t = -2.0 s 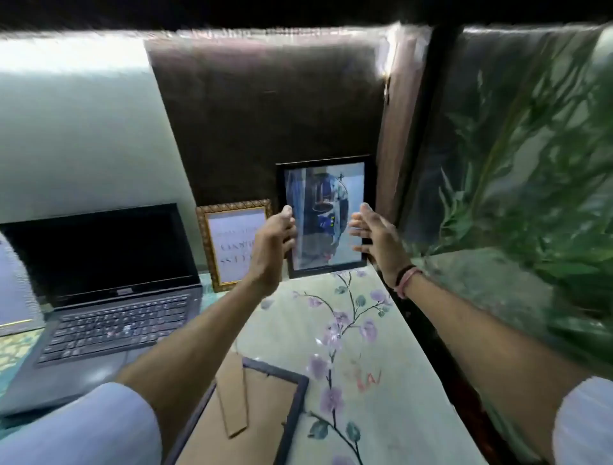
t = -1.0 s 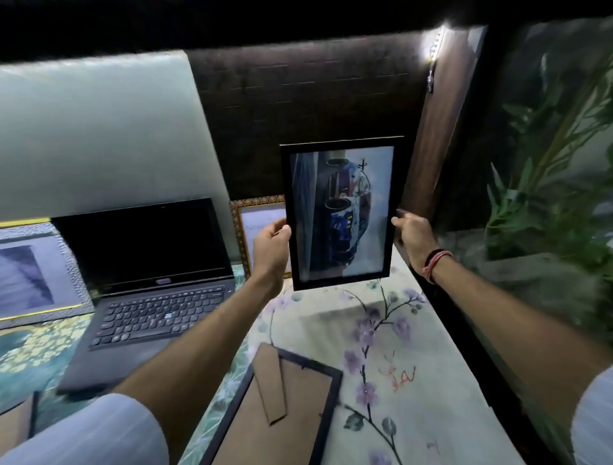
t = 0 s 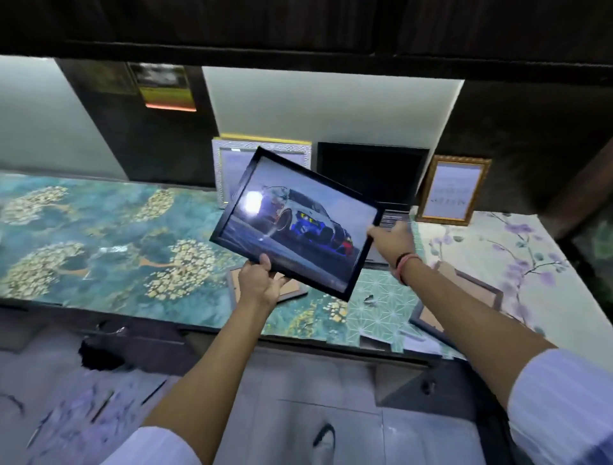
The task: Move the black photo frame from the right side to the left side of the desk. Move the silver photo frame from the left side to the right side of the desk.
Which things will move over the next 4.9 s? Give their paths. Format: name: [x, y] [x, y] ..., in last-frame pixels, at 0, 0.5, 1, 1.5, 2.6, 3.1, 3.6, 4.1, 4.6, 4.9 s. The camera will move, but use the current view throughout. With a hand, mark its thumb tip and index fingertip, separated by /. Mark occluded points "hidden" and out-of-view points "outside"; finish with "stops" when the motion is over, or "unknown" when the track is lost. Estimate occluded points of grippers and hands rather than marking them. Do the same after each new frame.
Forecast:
black photo frame with race car picture: [298, 224] [283, 226] [274, 242] [276, 248] [272, 241] stops
silver textured photo frame (Small Steps): [244, 165] [244, 165] [244, 165] [244, 165] [261, 176] [290, 207] [387, 217] [508, 221] [548, 195] [552, 180]
left hand: [270, 260]/[271, 252] [228, 246]/[224, 238] [221, 259]/[220, 251] [222, 238]/[218, 234] [210, 178]/[211, 172] [256, 226]/[260, 221] [347, 236]/[350, 228] [455, 217]/[463, 213] [489, 196]/[499, 182] [502, 185]/[512, 176]
right hand: [369, 227]/[383, 232] [327, 230]/[323, 225] [313, 242]/[318, 242] [308, 217]/[310, 220] [300, 154]/[301, 175] [340, 210]/[336, 222] [455, 252]/[456, 247] [559, 244]/[550, 234] [579, 234]/[569, 232] [579, 209]/[567, 203]

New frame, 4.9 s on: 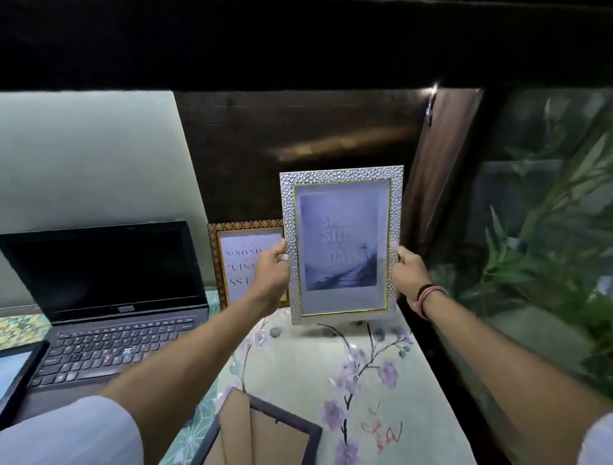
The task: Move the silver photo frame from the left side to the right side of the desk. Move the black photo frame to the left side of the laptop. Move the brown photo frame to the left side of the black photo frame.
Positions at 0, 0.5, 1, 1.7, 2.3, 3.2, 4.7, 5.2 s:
black photo frame with race car picture: [11, 372] [11, 372] [11, 372] [11, 372] outside outside outside outside
silver textured photo frame (Small Steps): [342, 244] [339, 235] [345, 236] [356, 235] stops
left hand: [288, 259]/[302, 242] [287, 257]/[288, 240] [297, 269]/[298, 243] [112, 321]/[120, 319] outside outside outside [130, 364]/[128, 350]
right hand: [397, 270]/[386, 263] [383, 253]/[373, 241] [384, 264]/[383, 249] [148, 321]/[141, 320] outside outside/[24, 285] outside [205, 322]/[206, 327]

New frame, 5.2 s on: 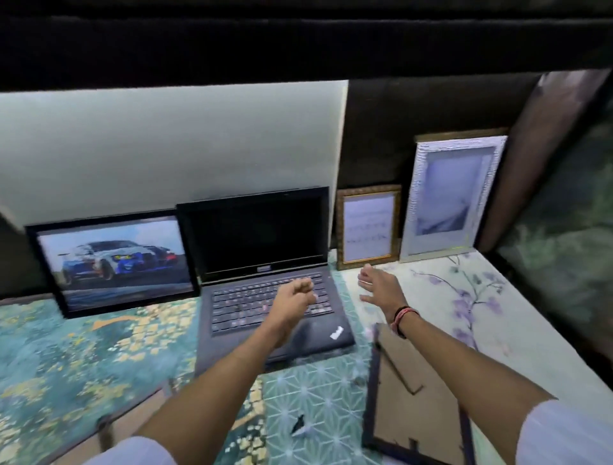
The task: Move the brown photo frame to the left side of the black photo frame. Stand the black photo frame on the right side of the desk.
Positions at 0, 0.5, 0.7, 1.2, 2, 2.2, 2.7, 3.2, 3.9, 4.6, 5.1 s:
ornate gold-brown photo frame (Success): [369, 227] [369, 227] [366, 227] [362, 231] [351, 253] [302, 265] [136, 311] [9, 328] outside [7, 276] [8, 280]
left hand: [314, 303]/[317, 290] [362, 256]/[362, 242] [351, 253]/[352, 245] [347, 252]/[341, 248] [314, 259]/[315, 257] [260, 276]/[234, 285] [109, 377]/[102, 365] outside outside outside outside
right hand: [364, 268]/[357, 274] [411, 243]/[404, 244] [407, 254]/[399, 249] [414, 245]/[405, 244] [378, 222]/[380, 226] [340, 246]/[344, 256] [175, 328]/[166, 326] [58, 314]/[51, 310] [26, 291]/[17, 291] [21, 293]/[47, 264] [19, 308]/[26, 307]

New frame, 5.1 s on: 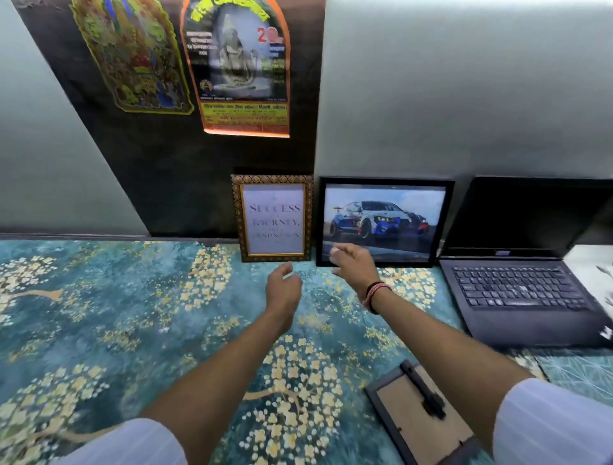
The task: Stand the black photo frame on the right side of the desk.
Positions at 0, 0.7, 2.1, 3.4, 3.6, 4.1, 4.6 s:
left hand: [295, 278]/[289, 264] outside outside outside outside outside outside
right hand: [332, 251]/[328, 251] outside outside outside outside outside outside

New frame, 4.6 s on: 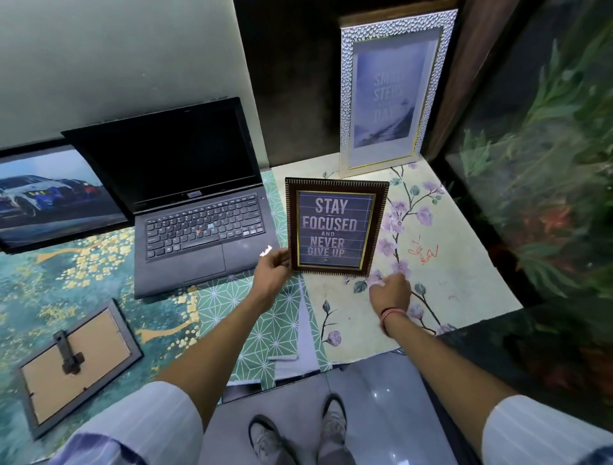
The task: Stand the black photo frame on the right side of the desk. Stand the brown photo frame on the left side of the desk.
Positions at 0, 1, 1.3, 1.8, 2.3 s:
dark photo frame with cardboard stand (Stay Focused): [333, 228] [275, 251] stops
small brown photo frame with black stand (Great Things): [78, 364] [43, 377] [43, 374] [18, 370] [4, 339]
left hand: [291, 274]/[297, 257] [43, 381]/[48, 369] [61, 391]/[62, 352] [2, 363]/[19, 366] [5, 365]/[14, 350]
right hand: [376, 289]/[381, 286] [127, 352]/[121, 359] [131, 352]/[127, 355] [103, 327]/[97, 336] [51, 277]/[66, 305]

